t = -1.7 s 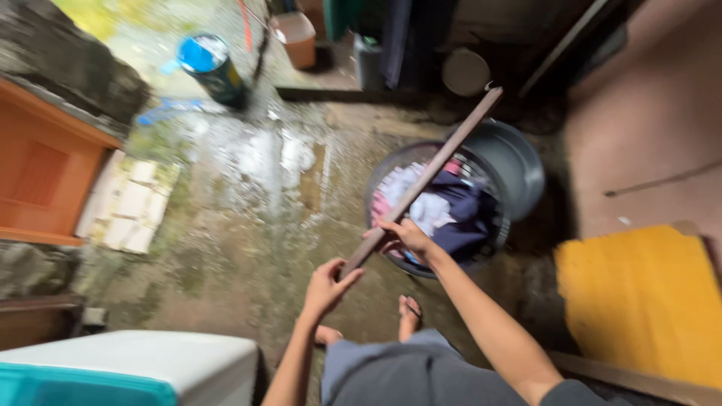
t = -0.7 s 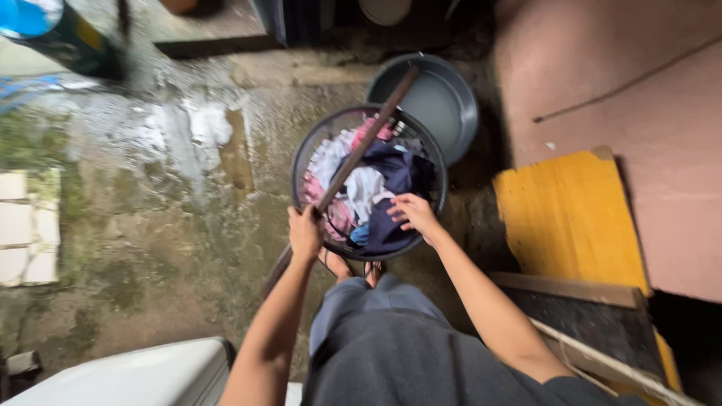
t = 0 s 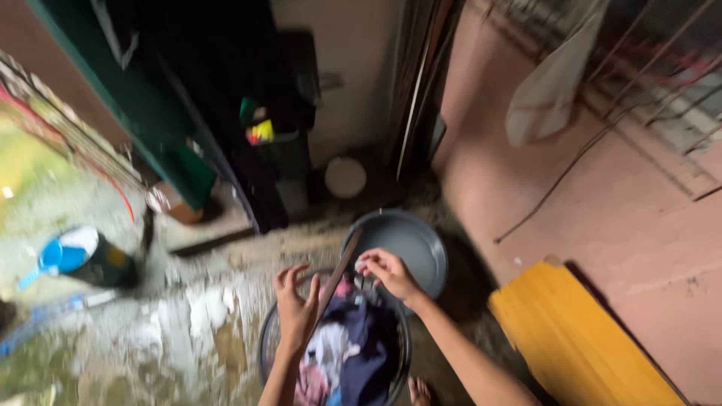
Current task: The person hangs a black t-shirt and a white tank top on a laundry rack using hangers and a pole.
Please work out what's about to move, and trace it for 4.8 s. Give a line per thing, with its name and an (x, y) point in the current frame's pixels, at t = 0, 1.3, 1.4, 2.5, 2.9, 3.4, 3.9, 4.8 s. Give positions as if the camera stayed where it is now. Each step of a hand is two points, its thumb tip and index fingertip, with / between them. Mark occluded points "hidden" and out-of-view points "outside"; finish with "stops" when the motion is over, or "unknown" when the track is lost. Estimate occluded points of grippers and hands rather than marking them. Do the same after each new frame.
black plastic hanger: hidden hidden hidden outside (276, 281) outside outside (266, 379)
navy blue garment: (368, 350) (368, 350) (368, 350) (368, 350) (368, 350) (362, 364) (370, 355) (373, 326)
left hand: (319, 279)/(307, 266) outside outside outside (255, 256)/(273, 280) outside outside outside
right hand: (370, 261)/(363, 260) outside outside (388, 29)/(388, 10) (351, 236)/(353, 231) (347, 350)/(333, 334) (390, 391)/(373, 369) (391, 394)/(386, 388)

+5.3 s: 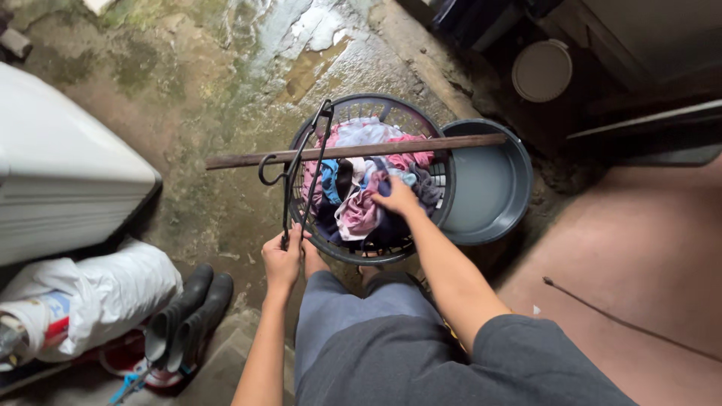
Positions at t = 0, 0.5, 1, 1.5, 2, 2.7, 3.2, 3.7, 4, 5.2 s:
black plastic hanger: (302, 171) (295, 177) (292, 175) (293, 170) (351, 136) (312, 135) (364, 101) (323, 139) (289, 220) (361, 163)
white shirt: (364, 135) (364, 135) (359, 148) (357, 170) (376, 190) (438, 216) (383, 245) (372, 192) (376, 182) (376, 196)
navy blue garment: (393, 223) (381, 226) (382, 234) stops
pale pink garment: (357, 214) (331, 230) (338, 233) stops
left hand: (298, 227)/(307, 236) (286, 226)/(295, 235) (274, 226)/(279, 234) (277, 219)/(279, 227) (358, 214)/(349, 199) (368, 219)/(366, 213) (366, 207)/(363, 206) (300, 210)/(304, 198) (230, 275)/(247, 274) (332, 205)/(342, 194)
right hand: (370, 196)/(391, 169) (337, 219)/(345, 216) (351, 178)/(365, 167) (359, 206)/(369, 197) (402, 196)/(396, 185) (491, 189)/(493, 183) (370, 226)/(382, 188) (428, 170)/(420, 160) (419, 138)/(412, 139) (373, 177)/(388, 163)

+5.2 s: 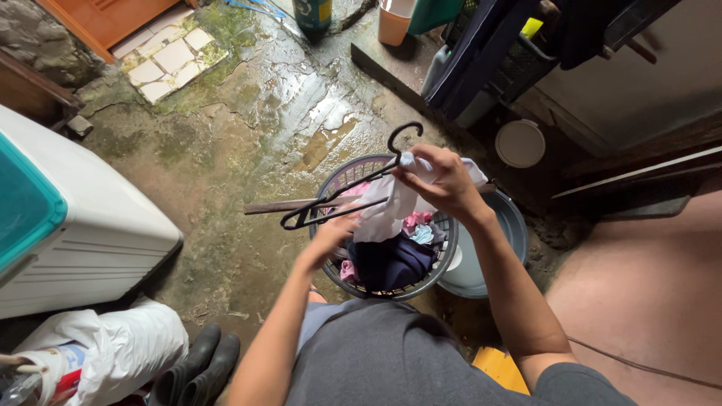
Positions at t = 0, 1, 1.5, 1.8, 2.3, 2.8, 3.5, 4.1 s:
black plastic hanger: (381, 180) (431, 152) (394, 169) (402, 156) (379, 157) (352, 179) (340, 185) (343, 180)
white shirt: (395, 201) (409, 197) (398, 203) (396, 205) (383, 203) (363, 205) (350, 215) (361, 208)
left hand: (353, 222)/(361, 217) (342, 222)/(342, 213) (363, 197)/(367, 189) (364, 195)/(373, 182) (385, 189)/(378, 139) (355, 189)/(342, 166) (338, 187)/(336, 194) (339, 183)/(332, 198)
right hand: (395, 177)/(406, 170) (445, 133)/(448, 150) (410, 154)/(408, 162) (418, 139)/(418, 147) (391, 155)/(401, 161) (417, 171)/(419, 165) (429, 171)/(433, 140) (467, 140)/(469, 118)

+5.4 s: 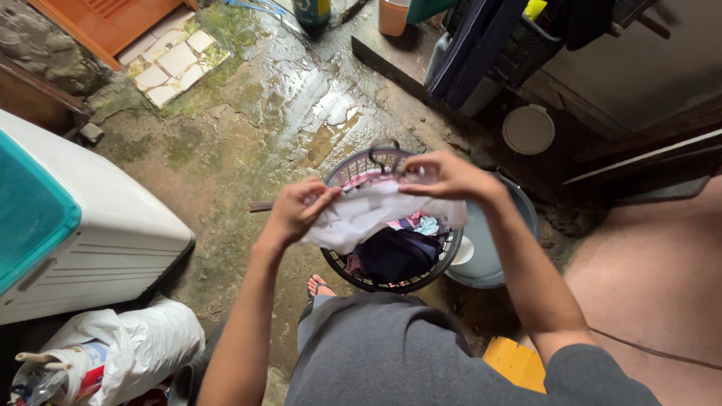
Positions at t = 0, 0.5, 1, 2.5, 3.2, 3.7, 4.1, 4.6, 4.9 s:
long wooden pole with hook: (263, 206) (263, 206) (370, 182) (299, 203) (253, 234) (200, 238) (107, 194) (65, 219) outside
black plastic hanger: (379, 178) (395, 236) (413, 241) (361, 133) (311, 156) (255, 82) outside outside outside
white shirt: (367, 211) (380, 224) (394, 216) (343, 178) (311, 208) (303, 168) (162, 101) outside outside
left hand: (338, 194)/(333, 200) (349, 213)/(346, 200) (356, 197)/(361, 185) (298, 219)/(295, 238) (276, 225)/(277, 245) (233, 217)/(246, 236) (144, 172)/(168, 189) (12, 171)/(71, 188) outside
right hand: (407, 187)/(399, 175) (409, 248)/(417, 232) (439, 251)/(442, 244) (364, 120)/(380, 96) (303, 123)/(308, 113) (208, 45)/(202, 5) (189, 54)/outside (160, 226)/(131, 203) (92, 249)/(81, 242)

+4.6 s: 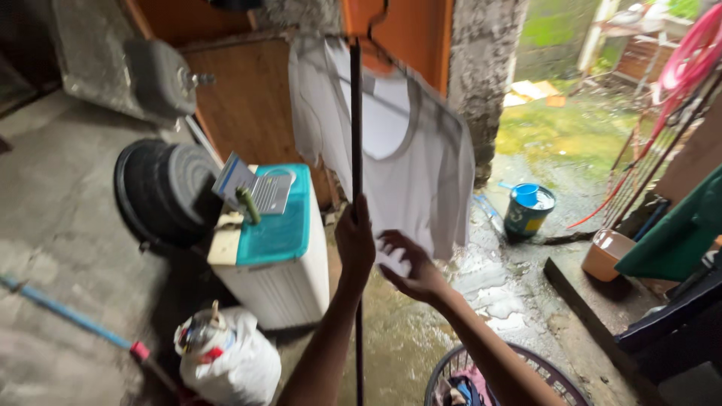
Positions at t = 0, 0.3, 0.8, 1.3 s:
long wooden pole with hook: (359, 231) (336, 167) (307, 124) outside
black plastic hanger: (380, 65) (339, 43) hidden hidden
white shirt: (389, 152) (369, 154) (285, 118) outside
left hand: (362, 199)/(367, 221) (338, 162)/(348, 181) (313, 244)/(321, 240) (251, 120)/(260, 138)
right hand: (385, 270)/(384, 246) (338, 260)/(335, 254) (293, 168)/(299, 183) (230, 52)/(242, 30)

